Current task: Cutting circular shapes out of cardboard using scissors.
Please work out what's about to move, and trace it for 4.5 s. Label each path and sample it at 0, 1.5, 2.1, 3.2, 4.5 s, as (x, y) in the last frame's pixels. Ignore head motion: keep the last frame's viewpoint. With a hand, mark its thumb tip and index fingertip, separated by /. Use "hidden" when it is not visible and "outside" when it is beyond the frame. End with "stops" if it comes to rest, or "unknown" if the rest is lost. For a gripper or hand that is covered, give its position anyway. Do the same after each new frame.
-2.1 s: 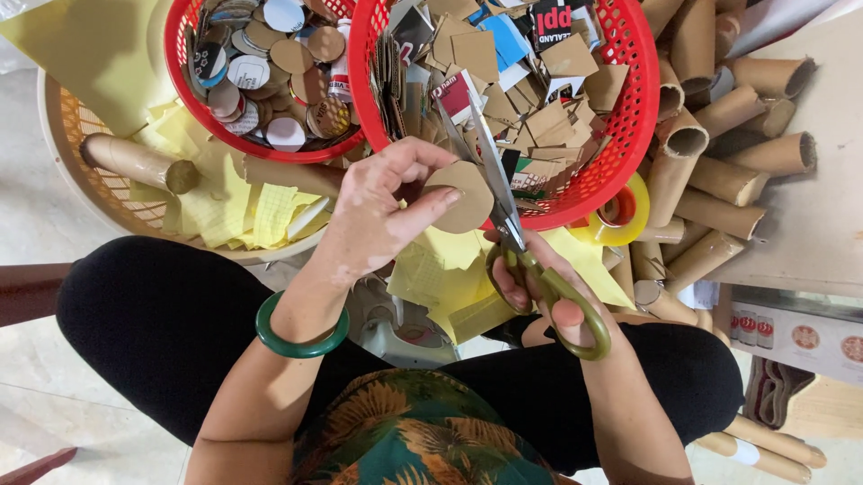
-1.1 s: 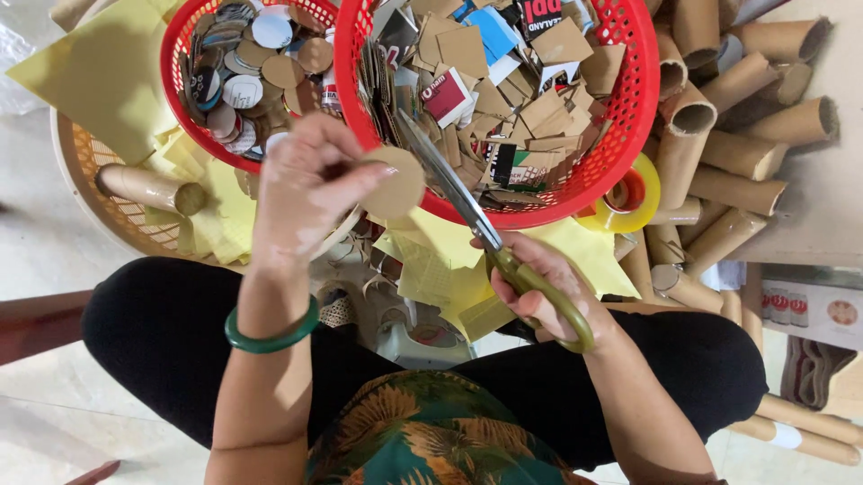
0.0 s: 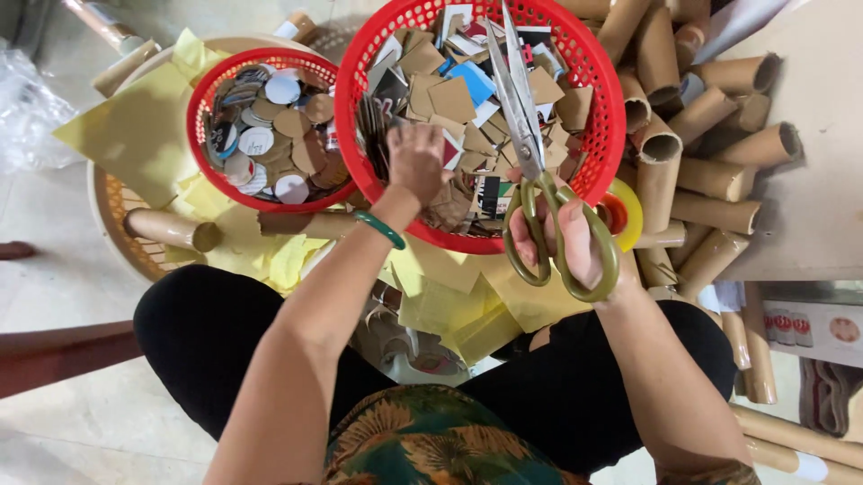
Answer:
olive-handled scissors: (535, 172) (456, 236) (461, 231) stops
brown cardboard piece: hidden (398, 196) (408, 195) (399, 186) (385, 183)
left hand: (447, 178)/(430, 128) (408, 192)/(417, 178) (414, 195)/(423, 181) (405, 196)/(393, 162) (386, 188)/(387, 169)
right hand: (577, 203)/(511, 174) (479, 309)/(450, 217) (504, 310)/(450, 222) (498, 315)/(458, 206) (515, 303)/(457, 221)

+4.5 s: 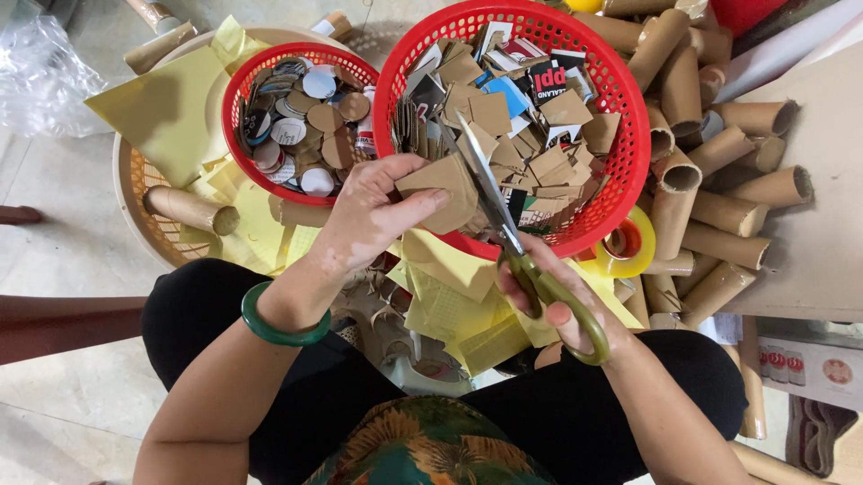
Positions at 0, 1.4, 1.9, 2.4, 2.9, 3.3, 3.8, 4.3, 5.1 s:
olive-handled scissors: (514, 244) (507, 248) (512, 250) (515, 251) (515, 255) (516, 257) (511, 258) (557, 230) (585, 221)
brown cardboard piece: (440, 194) (446, 201) (445, 198) (452, 208) (459, 222) (448, 219) (448, 223) (357, 147) hidden
left hand: (441, 198)/(443, 181) (447, 196)/(453, 187) (449, 205)/(458, 192) (456, 215)/(464, 202) (464, 230)/(472, 216) (450, 220)/(458, 206) (453, 230)/(459, 214) (358, 147)/(346, 147) (426, 197)/(429, 197)
right hand: (566, 318)/(500, 238) (543, 319)/(496, 247) (563, 323)/(501, 247) (567, 322)/(500, 246) (573, 331)/(504, 241) (571, 328)/(503, 254) (569, 320)/(496, 260) (626, 280)/(527, 235) (641, 270)/(558, 222)

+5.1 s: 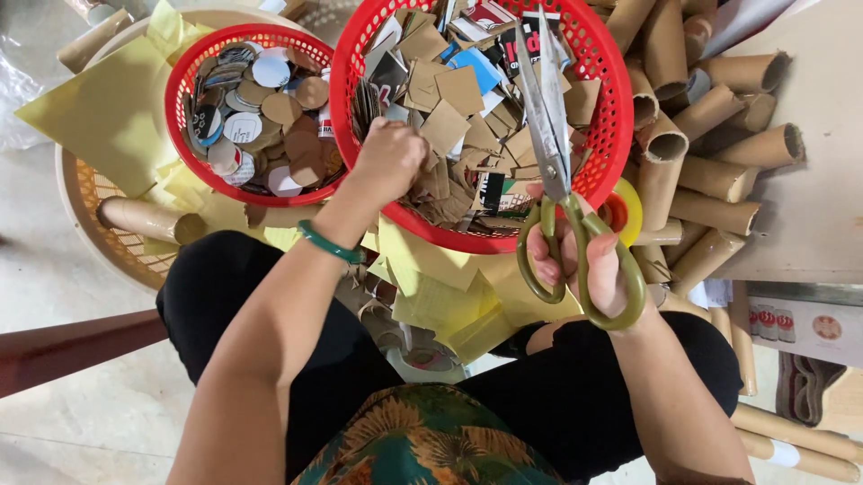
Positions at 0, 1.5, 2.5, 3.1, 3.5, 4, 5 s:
olive-handled scissors: (558, 186) (461, 229) (457, 232) (456, 238) (457, 242) (453, 244) (450, 240)
brown cardboard piece: hidden (405, 201) (382, 210) (376, 207) (380, 205) (372, 212) (377, 201)
left hand: (393, 167)/(397, 167) (410, 209)/(403, 179) (382, 211)/(387, 189) (374, 206)/(381, 192) (386, 210)/(378, 192) (381, 204)/(382, 192) (394, 202)/(402, 191)
right hand: (619, 237)/(531, 187) (512, 303)/(449, 230) (510, 301)/(454, 215) (498, 306)/(447, 235) (501, 304)/(443, 239) (506, 311)/(446, 228) (486, 330)/(446, 223)

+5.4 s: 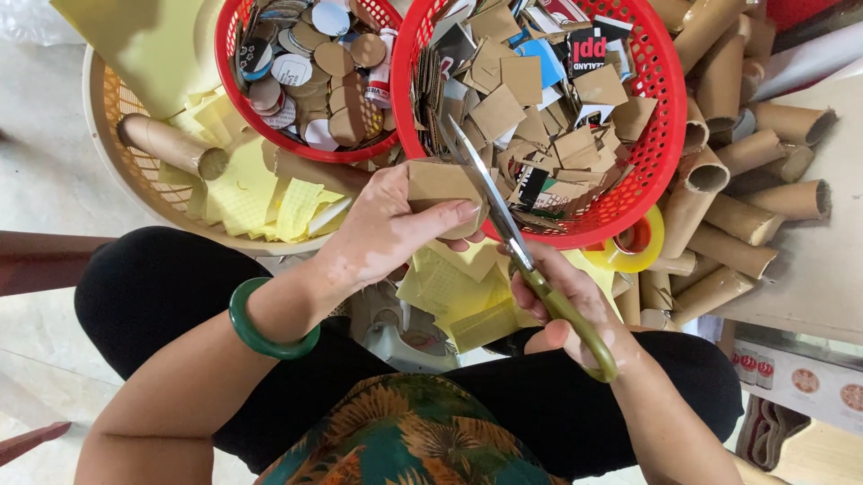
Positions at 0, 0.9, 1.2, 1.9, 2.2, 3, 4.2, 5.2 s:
olive-handled scissors: (523, 259) (522, 254) (527, 257) (526, 258) (528, 266) (522, 275) (517, 270) (610, 223)
brown cardboard piece: (446, 198) (462, 205) (454, 205) (462, 219) (453, 225) (446, 227) (442, 226) hidden
left hand: (469, 208)/(478, 200) (478, 221)/(484, 207) (464, 218)/(470, 205) (476, 234)/(478, 227) (462, 237)/(464, 229) (446, 227)/(450, 226) (442, 211)/(436, 217) (451, 147)/(483, 126)
right hand: (549, 343)/(501, 248) (581, 329)/(501, 240) (576, 314)/(500, 249) (585, 319)/(497, 253) (598, 344)/(506, 262) (575, 348)/(504, 275) (569, 334)/(496, 271) (662, 284)/(574, 223)

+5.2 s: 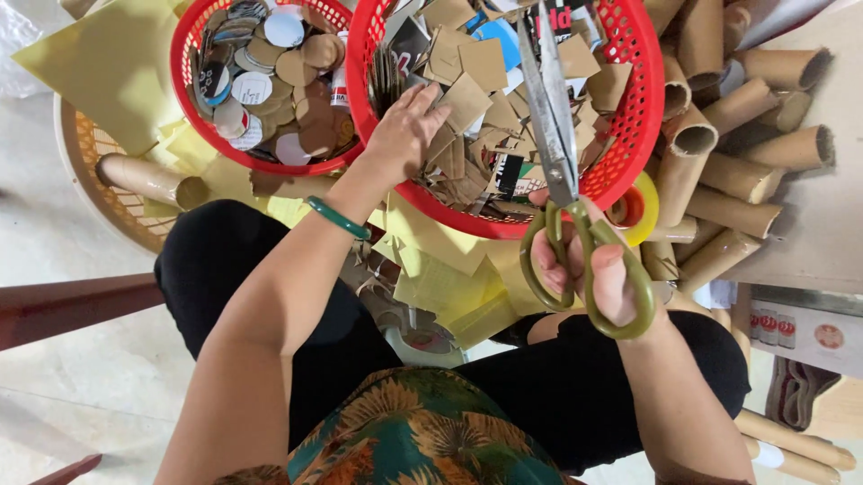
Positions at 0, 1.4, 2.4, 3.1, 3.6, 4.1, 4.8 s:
olive-handled scissors: (564, 191) (493, 230) (499, 239) (500, 257) (487, 255) (494, 259) (497, 301)
brown cardboard piece: hidden (414, 164) (423, 183) (412, 203) (420, 219) (422, 221) (444, 249)
left hand: (416, 130)/(445, 103) (390, 185)/(422, 160) (426, 200)/(396, 129) (407, 212)/(381, 165) (414, 226)/(418, 184) (412, 223)/(411, 194) (450, 250)/(435, 238)
right hand: (615, 251)/(535, 194) (556, 301)/(479, 215) (529, 316)/(486, 235) (550, 338)/(479, 254) (537, 353)/(474, 232) (545, 349)/(481, 245) (540, 376)/(473, 296)

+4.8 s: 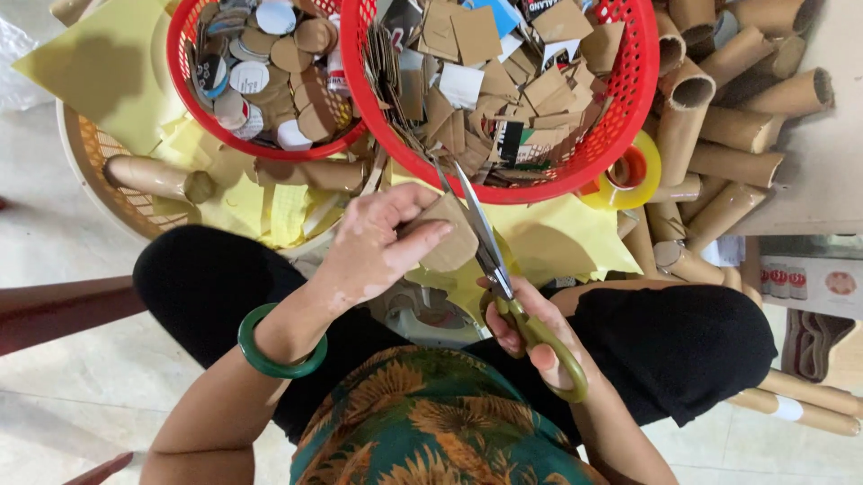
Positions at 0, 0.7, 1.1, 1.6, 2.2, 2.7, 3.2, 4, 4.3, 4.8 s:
olive-handled scissors: (500, 283) (496, 291) (494, 294) (498, 296) (494, 283) (496, 288) (497, 295) (484, 297) (512, 269) (622, 244)
brown cardboard piece: (442, 234) (436, 243) (442, 249) (448, 257) (448, 243) (448, 259) (444, 264) (324, 165) hidden hidden
large red basket of cardboard squares: (499, 70) (499, 70) (499, 70) (499, 70) (499, 70) (499, 70) (499, 70) (499, 70) (499, 70) (531, 119)
left hand: (448, 235)/(433, 224) (433, 231)/(420, 211) (450, 247)/(442, 234) (462, 262)/(458, 254) (454, 252)/(452, 240) (448, 260)/(457, 247) (433, 256)/(444, 246) (315, 164)/(316, 167) (428, 196)/(431, 158) (479, 279)/(482, 273)
right hand: (546, 355)/(478, 280) (534, 367)/(473, 286) (547, 381)/(470, 278) (555, 379)/(471, 279) (551, 365)/(469, 270) (544, 370)/(480, 277) (554, 371)/(479, 283) (525, 343)/(465, 299) (557, 328)/(492, 279) (686, 307)/(585, 244)

